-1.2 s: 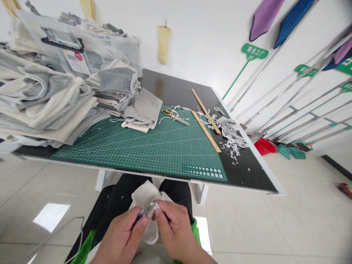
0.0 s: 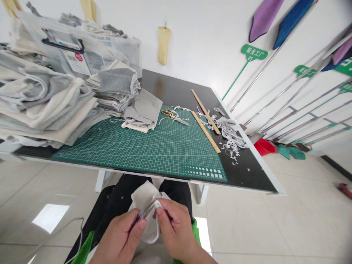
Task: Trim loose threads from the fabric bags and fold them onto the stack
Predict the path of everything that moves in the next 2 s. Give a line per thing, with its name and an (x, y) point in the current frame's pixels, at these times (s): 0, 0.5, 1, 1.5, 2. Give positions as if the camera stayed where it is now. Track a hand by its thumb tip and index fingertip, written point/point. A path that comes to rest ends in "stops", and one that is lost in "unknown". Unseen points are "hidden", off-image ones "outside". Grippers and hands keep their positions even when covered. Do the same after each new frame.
right hand: (159, 210)/(152, 209) (157, 212)/(150, 215) stops

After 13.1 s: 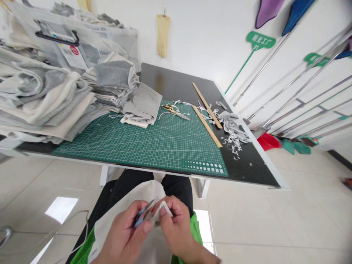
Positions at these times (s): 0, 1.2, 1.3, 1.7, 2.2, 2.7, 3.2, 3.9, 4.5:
small blue thread snips: (141, 216) (139, 217) (137, 218) (135, 218) (133, 221) (140, 215) (146, 212) stops
left hand: (150, 217)/(151, 213) (151, 212)/(147, 213) (149, 212)/(148, 212) (145, 211)/(145, 219) (143, 214)/(141, 226) (145, 220)/(145, 211) (150, 218)/(149, 213) (148, 216)/(148, 217) (148, 217)/(148, 211)
right hand: (158, 208)/(157, 218) (157, 211)/(156, 215) (154, 213)/(154, 216) (152, 215)/(151, 223) (149, 221)/(150, 235) (164, 202)/(164, 216) (164, 203)/(164, 217) (163, 204)/(163, 217) (161, 207)/(161, 219)

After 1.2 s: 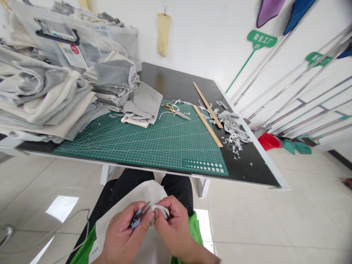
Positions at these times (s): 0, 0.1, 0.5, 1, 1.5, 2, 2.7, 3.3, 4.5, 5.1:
small blue thread snips: (139, 216) (138, 217) (135, 217) (133, 220) (140, 214) (146, 211) (146, 211) (145, 212) stops
left hand: (151, 212)/(148, 212) (150, 211)/(148, 211) (146, 210)/(146, 218) (144, 213)/(141, 225) (146, 219)/(146, 210) (150, 217)/(150, 212) (148, 215)/(148, 216) (149, 216)/(148, 210) (147, 219)/(148, 214) (144, 220)/(147, 218)
right hand: (157, 211)/(156, 214) (155, 212)/(154, 215) (152, 215)/(151, 223) (150, 220)/(150, 234) (165, 201)/(164, 215) (165, 202)/(164, 216) (163, 203)/(164, 216) (162, 206)/(161, 218) stops

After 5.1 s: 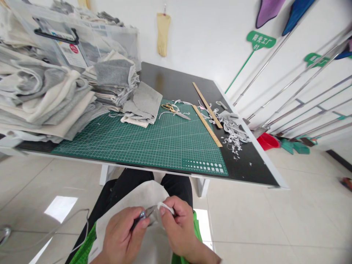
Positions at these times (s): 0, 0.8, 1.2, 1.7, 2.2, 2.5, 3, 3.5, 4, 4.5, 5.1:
small blue thread snips: (144, 214) (146, 211) (138, 215) (134, 217) (128, 220) (144, 210) (146, 209) (145, 210) (140, 212) (145, 213) (145, 213)
left hand: (144, 220)/(146, 218) (146, 215)/(148, 222) (146, 211)/(144, 215) (146, 213)/(147, 210) (140, 209)/(142, 208) (143, 215)/(148, 209) (148, 215)/(149, 212) (147, 215)/(149, 211) (140, 216)/(144, 216) (147, 219)/(148, 213) (146, 219)/(149, 213)
right hand: (162, 207)/(163, 219) (160, 208)/(160, 219) (158, 211)/(156, 222) (154, 214)/(154, 224) (154, 213)/(153, 225) (158, 210)/(157, 221) (161, 207)/(160, 219) (159, 209)/(159, 220) stops

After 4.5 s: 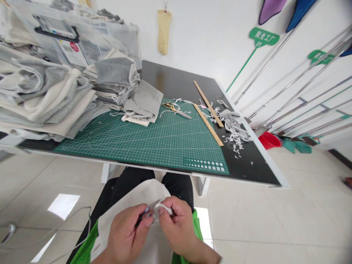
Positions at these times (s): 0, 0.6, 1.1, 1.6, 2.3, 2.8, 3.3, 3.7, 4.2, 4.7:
small blue thread snips: (147, 210) (147, 211) (143, 211) (147, 211) (146, 211) (146, 211) (146, 212) (142, 213) (141, 217) (143, 209)
right hand: (162, 208)/(160, 218) (161, 208)/(160, 220) (161, 207)/(161, 219) (161, 209)/(159, 219) (160, 209)/(159, 220) (161, 210)/(159, 220) (161, 210)/(159, 221) (160, 209)/(159, 220) (153, 210)/(155, 228) (156, 205)/(164, 227)

